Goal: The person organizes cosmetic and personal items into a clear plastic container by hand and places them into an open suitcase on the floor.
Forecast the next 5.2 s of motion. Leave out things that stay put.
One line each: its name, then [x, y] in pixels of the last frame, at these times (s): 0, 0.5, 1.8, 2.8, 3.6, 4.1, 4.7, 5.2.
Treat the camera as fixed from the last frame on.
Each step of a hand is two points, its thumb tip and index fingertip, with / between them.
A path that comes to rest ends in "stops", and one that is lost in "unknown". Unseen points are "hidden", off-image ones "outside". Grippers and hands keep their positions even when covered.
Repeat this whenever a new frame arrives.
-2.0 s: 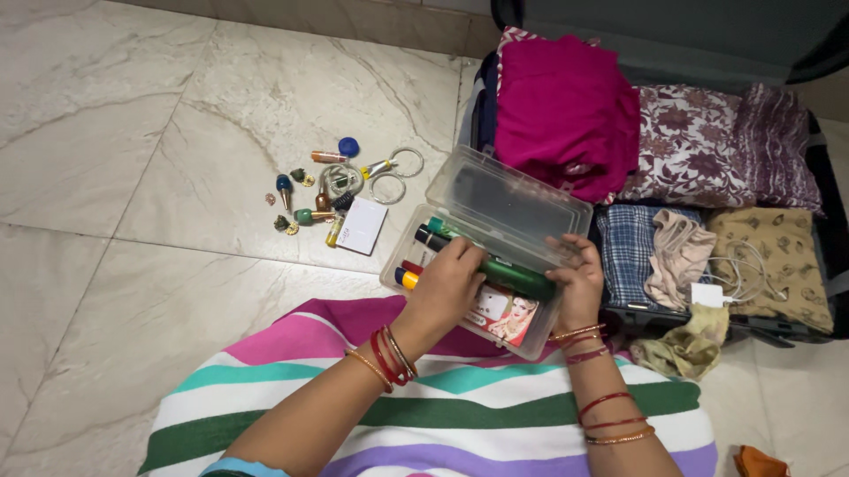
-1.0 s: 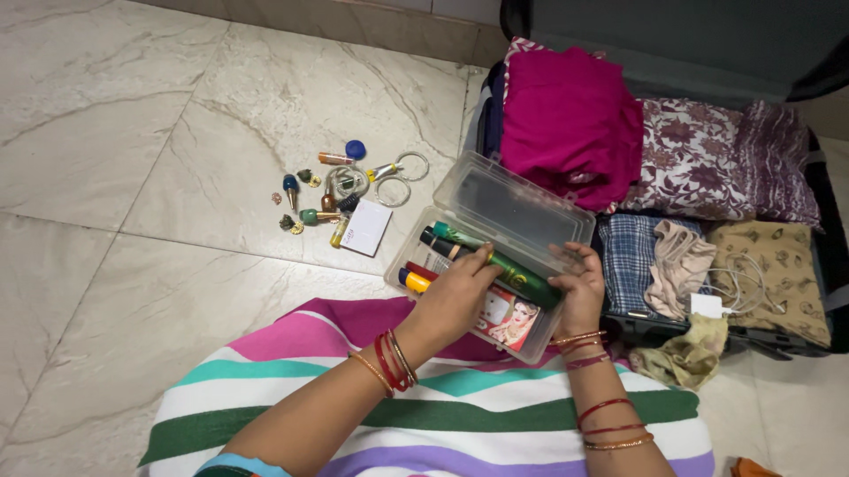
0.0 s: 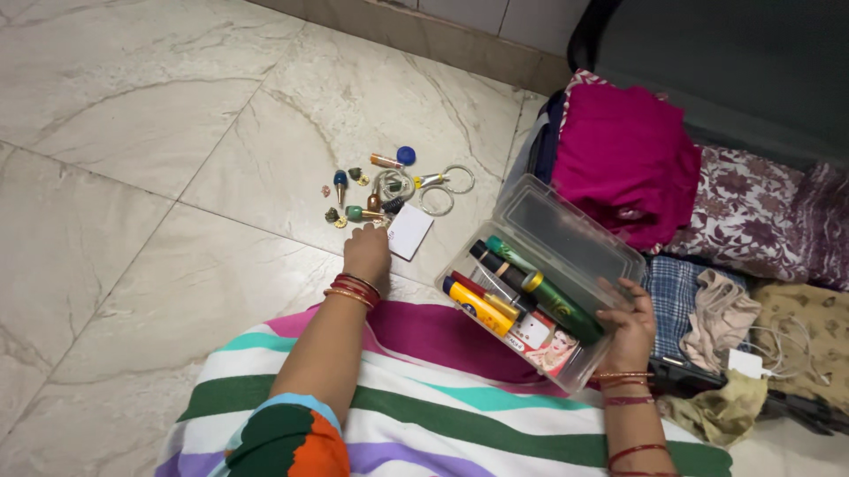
red bindi packet: [543, 342] [544, 344] [551, 341] [553, 338] [561, 346] [559, 343] [585, 361] [599, 369]
small yellow vial: [381, 227] hidden hidden hidden [554, 325] [510, 283] hidden hidden
left hand: [375, 258]/[377, 242] [377, 252]/[377, 245] [487, 274]/[510, 266] [497, 296]/[521, 280] [530, 326]/[550, 316] [505, 294]/[510, 275] [554, 361]/[549, 345] [571, 365]/[562, 342]

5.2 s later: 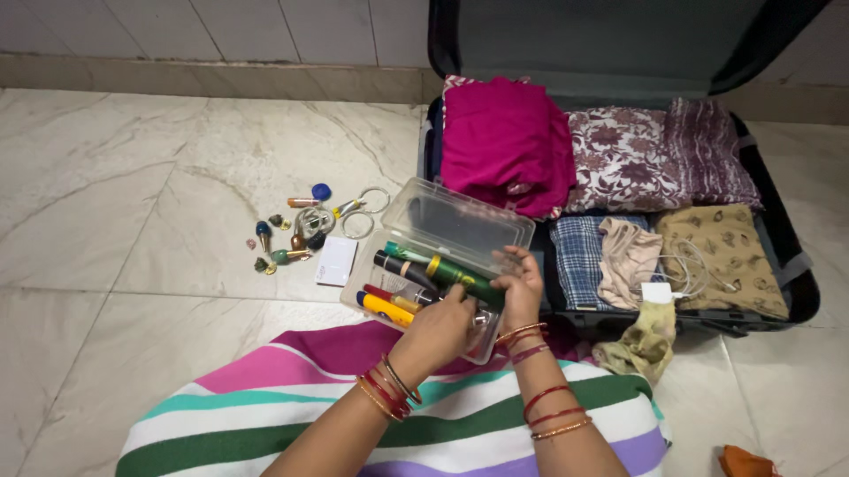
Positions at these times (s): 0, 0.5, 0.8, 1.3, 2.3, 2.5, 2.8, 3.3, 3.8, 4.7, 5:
green spray bottle: [463, 281] [455, 275] [458, 275] [466, 276] [466, 278] [460, 278] [464, 278] [470, 278] [448, 270] [417, 259] [419, 253]
red bindi packet: [478, 322] [473, 322] [466, 305] [450, 275] [326, 357] stops
small yellow vial: hidden hidden hidden [410, 270] [421, 270] [423, 270] [432, 272] [442, 275] [418, 266] hidden hidden
left hand: [477, 331]/[467, 313] [471, 325]/[476, 308] [465, 318]/[471, 303] [425, 276]/[428, 262] [375, 276]/[378, 259] [431, 282]/[427, 257] [440, 279]/[435, 246] [450, 289]/[444, 262] [431, 275]/[428, 251] [407, 273]/[419, 248] [404, 277]/[419, 247]

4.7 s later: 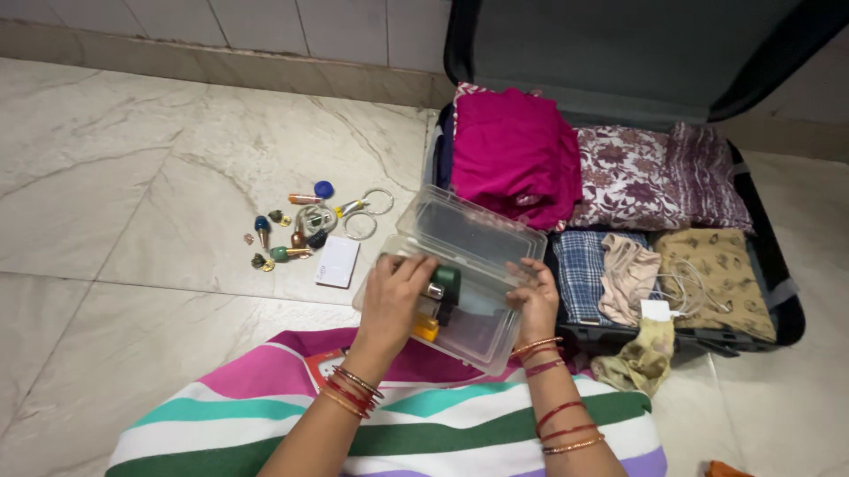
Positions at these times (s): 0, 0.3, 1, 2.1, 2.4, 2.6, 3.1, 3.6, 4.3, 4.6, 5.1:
clear plastic container: [454, 278] [453, 277] [455, 279] [456, 278] [454, 279] [456, 282] [461, 280] [473, 286] [465, 291] stops
small yellow vial: hidden hidden hidden [458, 309] [488, 334] [493, 338] [500, 344] stops
green nail polish bottle: [284, 253] [284, 253] [284, 253] [284, 253] [284, 253] [284, 253] [284, 253] [284, 253] [283, 267] [284, 285] [281, 275]
left hand: [421, 289]/[435, 263] [416, 292]/[433, 262] [368, 254]/[369, 240] [472, 317]/[468, 290] [495, 336]/[493, 302] [496, 338]/[497, 310] [475, 306]/[473, 289] [268, 266]/[271, 260] [281, 272]/[281, 262] [292, 297]/[288, 280] [307, 257]/[308, 248]

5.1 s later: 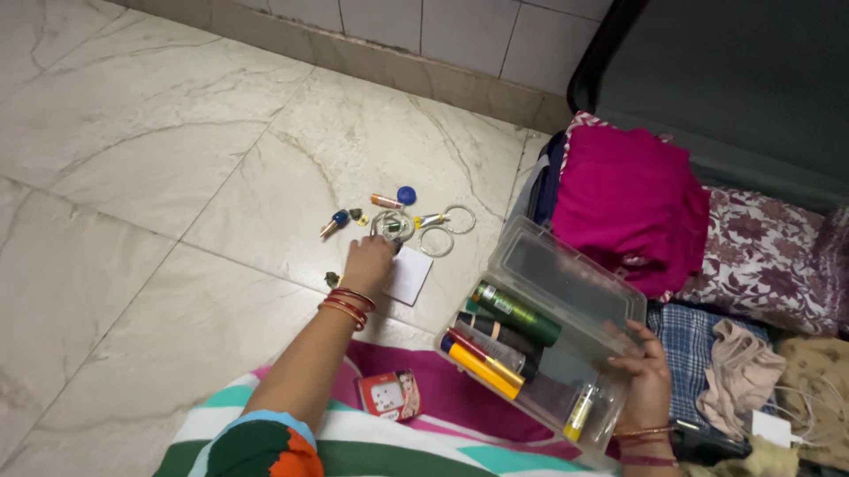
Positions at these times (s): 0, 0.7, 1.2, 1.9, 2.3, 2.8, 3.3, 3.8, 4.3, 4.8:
clear plastic container: [548, 337] [542, 329] [543, 331] [549, 334] [555, 329] [531, 320] [541, 325] [543, 326] [524, 319] [525, 322]
green spray bottle: [516, 314] [518, 322] [515, 309] [521, 328] [528, 324] [502, 304] [511, 305] [512, 306] [497, 309] [496, 312]
small yellow vial: [580, 412] [595, 390] [583, 400] hidden hidden [569, 398] [572, 402] [576, 406] stops
green nail polish bottle: [367, 280] [370, 266] [370, 266] [370, 266] [370, 266] [370, 266] hidden hidden hidden [470, 300]
small round blue jar: [406, 195] [406, 195] [406, 195] [406, 195] [408, 211] [397, 269] [400, 276] stops
orange lipstick tube: [386, 201] [386, 201] [386, 201] [384, 201] [375, 224] [364, 282] [378, 285] stops
small silver and yellow tube: [430, 220] [426, 236] [423, 249] hidden hidden hidden [412, 298] stops
silver bangle: [459, 220] [459, 220] [439, 245] [434, 252] stops
silver bangle: [435, 241] [442, 248] [429, 278] [433, 287] stops
silver bangle: hidden [393, 225] [377, 310] stops
left hand: [387, 261]/[390, 252] [446, 246]/[443, 219] [436, 275]/[429, 247] [421, 207]/[427, 183] [423, 240]/[416, 205] [402, 289]/[405, 264] [347, 298]/[351, 290] [354, 315]/[342, 296] [340, 309]/[333, 291] [455, 303]/[456, 281]
right hand: [617, 360]/[628, 322] [620, 360]/[630, 318] [616, 349]/[626, 312] [626, 363]/[632, 321] [634, 353]/[628, 334] [600, 343]/[609, 305] [607, 356]/[620, 317] [614, 355]/[625, 316] [602, 352]/[616, 312] [599, 352]/[612, 310]

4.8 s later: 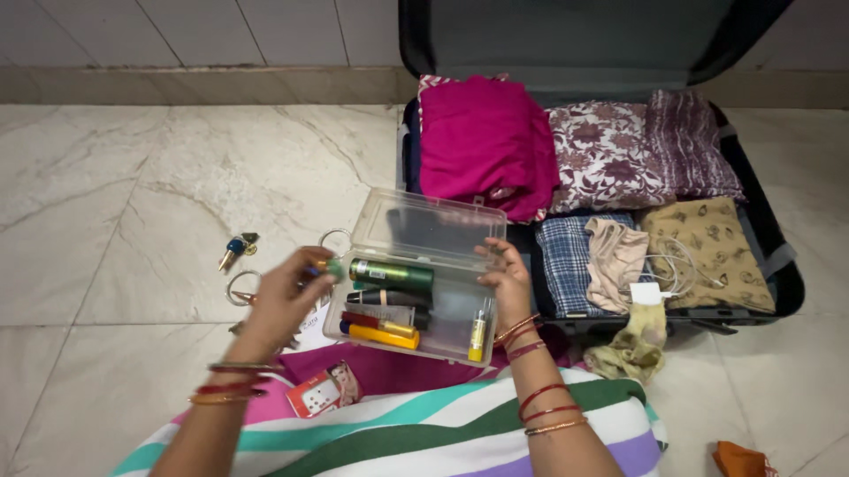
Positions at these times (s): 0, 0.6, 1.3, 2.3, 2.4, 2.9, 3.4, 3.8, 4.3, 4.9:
clear plastic container: [419, 276] [423, 274] [442, 280] [441, 278] [440, 280] [418, 278] [419, 278] [419, 276] [419, 283] [434, 275]
green spray bottle: [391, 276] [396, 275] [418, 276] [414, 270] [410, 273] [388, 277] [393, 271] [394, 274] [392, 279] [382, 259]
green nail polish bottle: [329, 269] [475, 292] [491, 299] [496, 296] [494, 299] [481, 298] [485, 296] stops
brown nail polish bottle: [248, 298] [248, 298] [248, 298] hidden hidden [265, 280] [440, 302] [457, 294] [458, 290] [471, 290]
left hand: [334, 278]/[332, 259] [478, 301]/[478, 284] [383, 279]/[387, 246] [268, 297]/[269, 294] [264, 299]/[263, 293] [241, 255]/[252, 254] [435, 309]/[444, 290] [448, 302]/[455, 293] [434, 307]/[451, 275] [405, 298]/[420, 272]
right hand: [486, 279]/[487, 240] [504, 267]/[502, 227] [499, 266]/[507, 234] [506, 264]/[509, 234] [505, 264]/[508, 236] [488, 267]/[493, 238] [491, 265]/[496, 235] stops

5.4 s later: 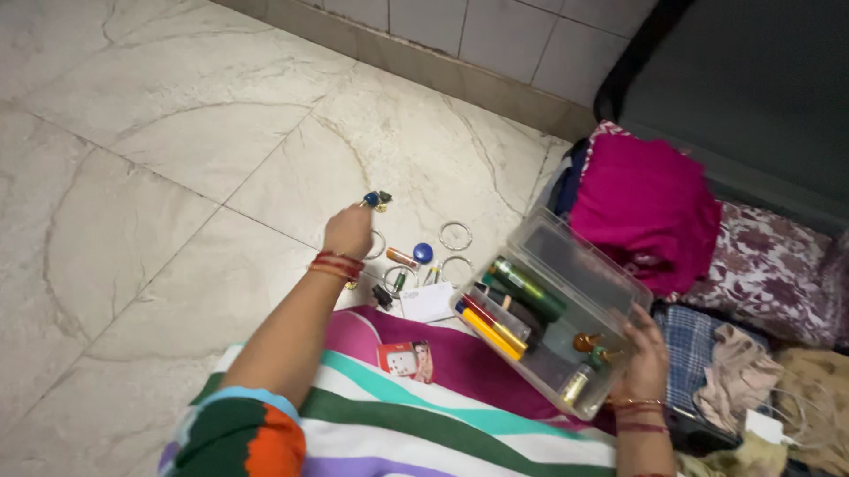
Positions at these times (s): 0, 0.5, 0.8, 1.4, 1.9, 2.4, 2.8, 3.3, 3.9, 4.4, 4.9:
clear plastic container: [553, 311] [557, 316] [552, 317] [552, 315] [554, 316] [555, 316] [547, 304] [548, 305] [540, 297] [540, 304] [556, 296]
green spray bottle: [528, 289] [530, 302] [527, 303] [526, 297] [532, 305] [526, 297] [521, 285] [524, 291] [512, 281] [511, 287] [520, 286]
blue nail polish bottle: [370, 200] [370, 200] [365, 200] [373, 192] [372, 189] [393, 214] [415, 240] [548, 301] [586, 316] [572, 315] [562, 321]
green and gold earring: [383, 200] [383, 200] [383, 200] [383, 200] [383, 197] [387, 214] [390, 227] [394, 244] stops
left hand: [361, 226]/[365, 225] [357, 228]/[357, 216] [357, 230]/[358, 221] [372, 227]/[375, 213] [376, 220]/[383, 207] [390, 254]/[392, 248] [409, 232]/[407, 225] [513, 282]/[516, 275] [567, 324]/[571, 314] [553, 332]/[580, 305] [477, 247]/[497, 208]

